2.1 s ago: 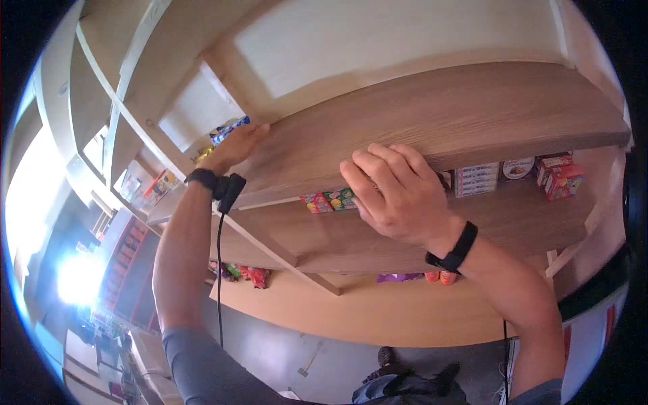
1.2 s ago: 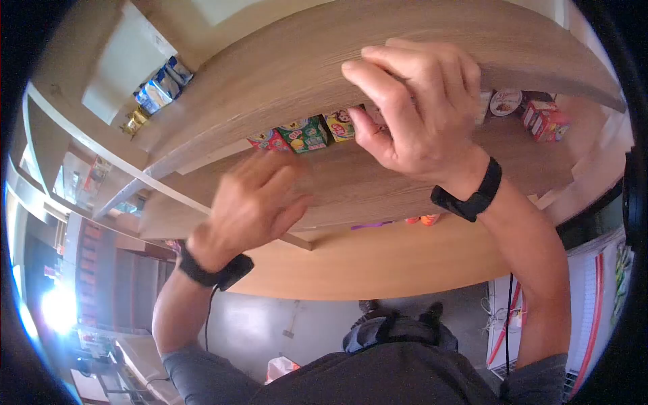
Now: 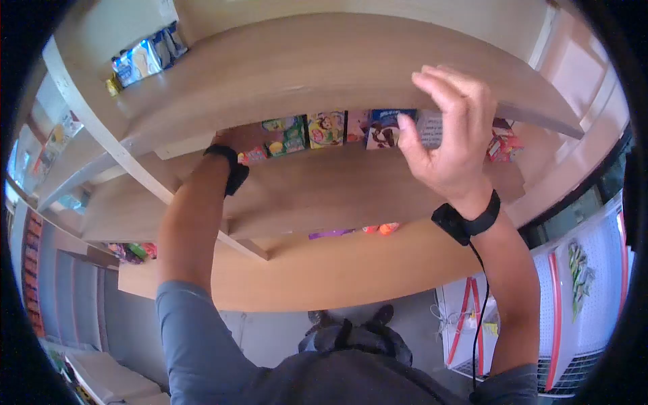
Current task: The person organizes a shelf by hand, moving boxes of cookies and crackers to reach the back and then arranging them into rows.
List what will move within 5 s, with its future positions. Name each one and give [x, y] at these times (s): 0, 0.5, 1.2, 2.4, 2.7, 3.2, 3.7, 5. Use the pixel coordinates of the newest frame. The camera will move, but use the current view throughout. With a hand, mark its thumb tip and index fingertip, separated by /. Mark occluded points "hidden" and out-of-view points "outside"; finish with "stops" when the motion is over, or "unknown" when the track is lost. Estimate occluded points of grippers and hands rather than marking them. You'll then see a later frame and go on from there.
bunch of green and red SpongeBob snack boxes: [275, 140] [267, 166] [262, 166] [264, 168] [266, 167] [274, 167] [356, 161] [239, 1]
yellow cartoon biscuit box paired with a green box: [327, 130] [327, 130] [322, 129] [373, 180] outside [395, 1] [391, 1] outside
left hand: [284, 140]/[270, 112] [279, 168]/[262, 127] [275, 167]/[253, 135] [276, 169]/[252, 136] [279, 173]/[259, 130] [285, 176]/[264, 131] [390, 222]/[316, 40] outside
right hand: [411, 115]/[420, 79] [410, 118]/[423, 79] [334, 140]/[328, 121] [407, 205]/[397, 105] unknown

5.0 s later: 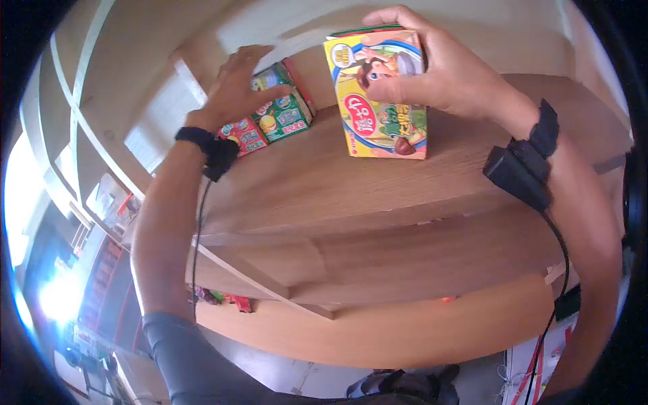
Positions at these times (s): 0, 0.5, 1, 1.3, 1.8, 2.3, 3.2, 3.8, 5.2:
bunch of green and red SpongeBob snack boxes: [265, 111] [244, 115] [252, 117] [258, 113] [256, 110] [252, 113] [251, 119] stops
yellow cartoon biscuit box paired with a green box: [380, 96] [387, 94] [392, 86] [393, 85] [327, 78] [320, 80] [313, 87] stops
bunch of blue and pink Oreo wafer roll boxes: [428, 217] [428, 217] [428, 217] [428, 217] [428, 217] [428, 217] [428, 217] [428, 217] [436, 193]
white and pink UHA candy multipack: [482, 207] [482, 207] [482, 207] [482, 207] [482, 207] [482, 207] [482, 207] [482, 207] [471, 188]
left hand: [281, 91]/[274, 50] [297, 107]/[291, 97] [255, 66]/[235, 58] [268, 89]/[238, 72] [256, 72]/[241, 69] [262, 89]/[241, 74] [263, 84]/[240, 73] [256, 69]/[245, 64] [447, 200]/[439, 156]
right hand: [370, 92]/[367, 33] [369, 94]/[367, 30] [365, 94]/[379, 19] [371, 127]/[383, 18] [318, 111]/[325, 44] [308, 109]/[323, 40] [453, 303]/[429, 300] [484, 212]/[477, 177] [473, 196]/[475, 156]

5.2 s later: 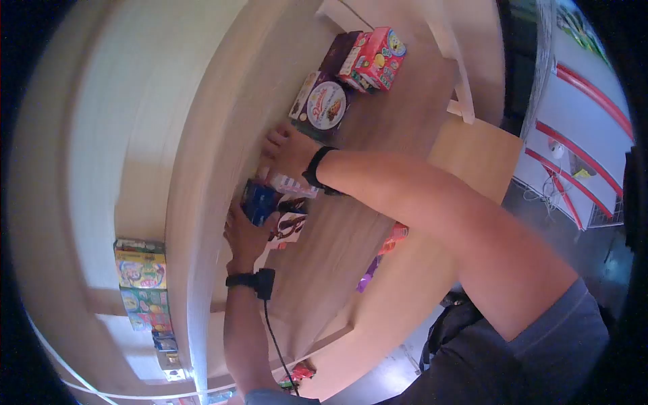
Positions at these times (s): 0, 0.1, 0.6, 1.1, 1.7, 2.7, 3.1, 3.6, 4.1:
bunch of blue and pink Oreo wafer roll boxes: [273, 212] [274, 212] [274, 222] [282, 269] [285, 270] [279, 273] [276, 271] [280, 269] outside
white and pink UHA candy multipack: [288, 178] [289, 178] [288, 180] [291, 175] [307, 182] [293, 371] [100, 289] [135, 150] [146, 140]
left hand: [275, 216]/[239, 197] [275, 218]/[236, 197] [279, 229]/[240, 215] [287, 277]/[247, 264] [281, 274]/[240, 260] [276, 280]/[237, 265] [277, 278]/[235, 268] [287, 284]/[243, 272] outside/[193, 398]
right hand: [300, 177]/[265, 155] [298, 177]/[266, 156] [285, 170]/[268, 160] [307, 182]/[269, 165] [313, 192]/[285, 168] [293, 394]/[238, 390] [131, 263]/[43, 229] [151, 162]/[113, 124] [157, 162]/[127, 126]

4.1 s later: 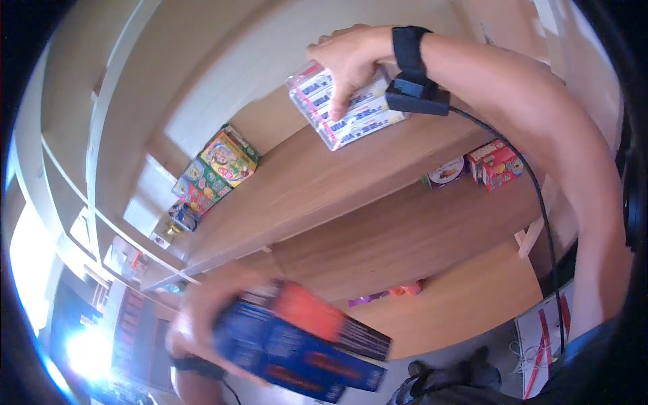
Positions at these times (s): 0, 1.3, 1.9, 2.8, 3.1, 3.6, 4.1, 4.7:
bunch of blue and pink Oreo wafer roll boxes: [299, 342] [269, 127] [266, 129] [267, 130] [266, 134] [264, 135] [269, 133] [268, 131]
left hand: [256, 382]/[274, 288] [263, 125]/[250, 91] [241, 159]/[221, 114] [237, 162]/[207, 125] [239, 168]/[203, 122] [247, 164]/[203, 120] [250, 161]/[216, 120] [245, 155]/[207, 116]
right hand: [342, 121]/[326, 69] [341, 116]/[329, 63] [341, 118]/[323, 62] [335, 121]/[311, 58] [335, 121]/[314, 60] [335, 122]/[304, 59] [322, 127]/[306, 64] [319, 139]/[301, 70]

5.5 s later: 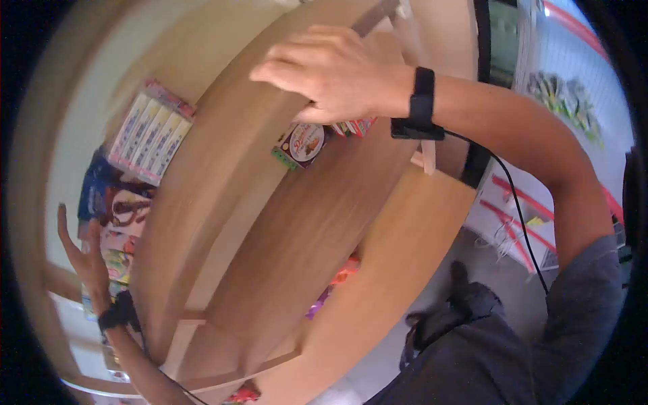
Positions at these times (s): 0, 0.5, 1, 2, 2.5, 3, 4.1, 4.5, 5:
purple Danisa cookie box with a green box: [303, 142] [303, 142] [307, 125] [313, 203] [309, 203] stops
bunch of red SpongeBob snack boxes: [354, 127] [354, 127] [354, 127] [354, 127] [354, 127] [354, 127] [354, 122] [376, 156] outside
left hand: [89, 220]/[62, 202] [339, 265]/[341, 242] [294, 163]/[279, 147] [312, 208]/[283, 189] [313, 208]/[279, 194] [312, 211]/[280, 194] [314, 209]/[277, 198] stops
right hand: [291, 107]/[263, 75] [283, 106]/[282, 82] [274, 84]/[290, 80] [265, 95]/[268, 88] [261, 109]/[256, 81] [275, 114]/[239, 89] [371, 121]/[341, 101] [405, 144]/[351, 129] outside

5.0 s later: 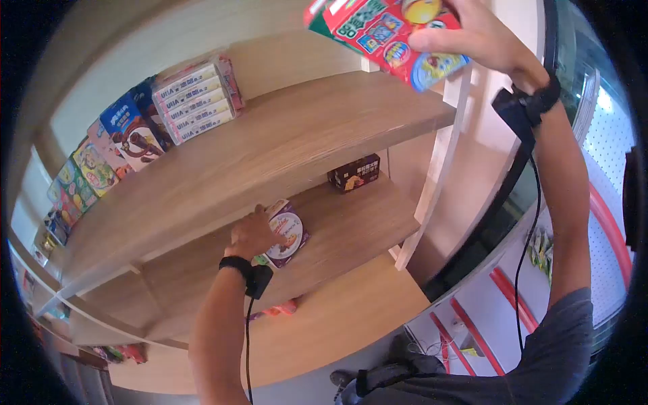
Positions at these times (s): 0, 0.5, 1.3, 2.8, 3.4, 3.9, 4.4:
purple Danisa cookie box with a green box: [283, 234] [284, 234] [283, 233] [398, 266] [294, 68] [288, 67] [296, 64]
bunch of red SpongeBob snack boxes: [390, 35] [374, 69] [346, 62] [357, 60] stops
left hand: [287, 243]/[259, 214] [285, 242]/[262, 216] [289, 241]/[261, 216] [381, 291]/[368, 219] [299, 69]/[284, 39] [284, 71]/[287, 32] [290, 70]/[291, 32]
right hand: [424, 48]/[406, 5] [382, 86]/[353, 46] [362, 73]/[335, 40] [365, 112]/[366, 110] [380, 105]/[374, 107] [373, 106]/[372, 109] [370, 107]/[373, 110]

